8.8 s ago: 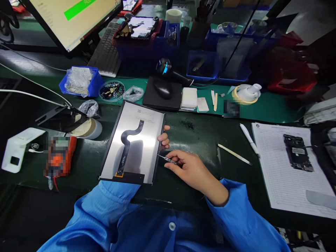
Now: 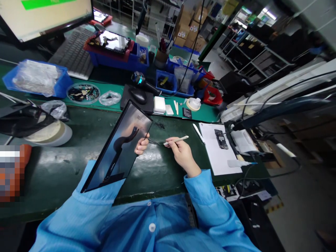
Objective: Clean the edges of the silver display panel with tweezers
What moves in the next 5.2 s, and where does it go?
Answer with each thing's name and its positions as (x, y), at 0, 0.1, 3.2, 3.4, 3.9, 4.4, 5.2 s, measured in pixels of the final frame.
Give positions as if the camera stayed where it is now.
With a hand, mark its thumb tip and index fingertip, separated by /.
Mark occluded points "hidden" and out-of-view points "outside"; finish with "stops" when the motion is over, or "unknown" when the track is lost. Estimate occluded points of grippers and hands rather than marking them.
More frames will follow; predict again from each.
silver display panel with flex cable: hidden (120, 147) (112, 146) (112, 146) (110, 148) (113, 147) (121, 153)
metal tweezers: (156, 143) (156, 143) (156, 143) (156, 143) (156, 143) (156, 131) (166, 137)
long pointed wooden stick: (177, 140) (177, 140) (171, 125) (173, 125) (187, 139) (189, 141) (189, 141)
right hand: (170, 141)/(166, 142) (168, 141)/(165, 142) (165, 125)/(165, 128) (166, 124)/(168, 129) (178, 139)/(178, 138) (156, 128)/(151, 128) (161, 133)/(157, 134)

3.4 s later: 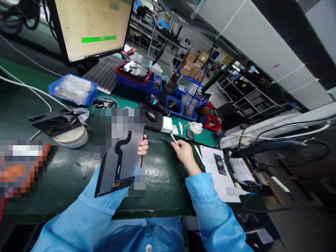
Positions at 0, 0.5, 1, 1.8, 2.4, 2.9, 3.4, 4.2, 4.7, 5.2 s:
silver display panel with flex cable: (121, 155) (122, 157) (124, 156) (130, 163) (134, 168) (138, 160) (131, 155) (124, 154) (140, 162) (135, 160)
metal tweezers: (154, 141) (154, 141) (162, 147) (172, 153) (174, 153) (172, 154) (170, 156) (162, 165) (173, 158) (163, 154)
long pointed wooden stick: (176, 143) (189, 158) stops
left hand: (143, 137)/(146, 138) (146, 137)/(150, 140) (150, 140)/(156, 142) unknown
right hand: (172, 142)/(173, 146) (182, 158)/(181, 157) (165, 144)/(159, 143) (168, 149)/(165, 150) (170, 148)/(168, 156) (166, 150)/(163, 150) (162, 151)/(159, 151) (156, 160)/(152, 170) (167, 153)/(168, 162) (165, 155)/(162, 150)

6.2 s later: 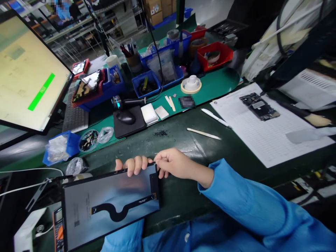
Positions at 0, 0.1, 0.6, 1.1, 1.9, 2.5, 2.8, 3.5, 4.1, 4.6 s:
silver display panel with flex cable: (111, 204) (111, 205) (110, 209) (110, 210) (109, 212) (110, 211) (108, 214) (104, 219) stops

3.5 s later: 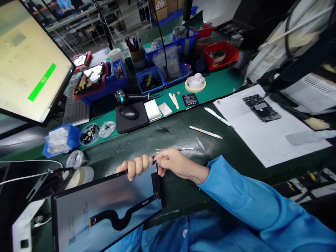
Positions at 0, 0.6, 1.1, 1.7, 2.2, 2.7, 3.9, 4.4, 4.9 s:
silver display panel with flex cable: (108, 209) (107, 209) (108, 210) (107, 210) (107, 215) (110, 210) (112, 195) (112, 191) (113, 189)
left hand: (124, 163)/(132, 180) (118, 166)/(132, 180) (121, 167)/(132, 179) (121, 167)/(133, 180) (137, 165)/(140, 182) (121, 166)/(133, 180) (117, 158)/(132, 169) (116, 154)/(128, 165) (114, 151)/(128, 162)
right hand: (157, 166)/(153, 164) (157, 165)/(153, 164) (158, 166)/(154, 164) (158, 165)/(154, 163) (161, 165)/(161, 165) (160, 165)/(160, 164) (160, 167)/(160, 168) (162, 174)/(162, 176) (164, 161)/(166, 163)

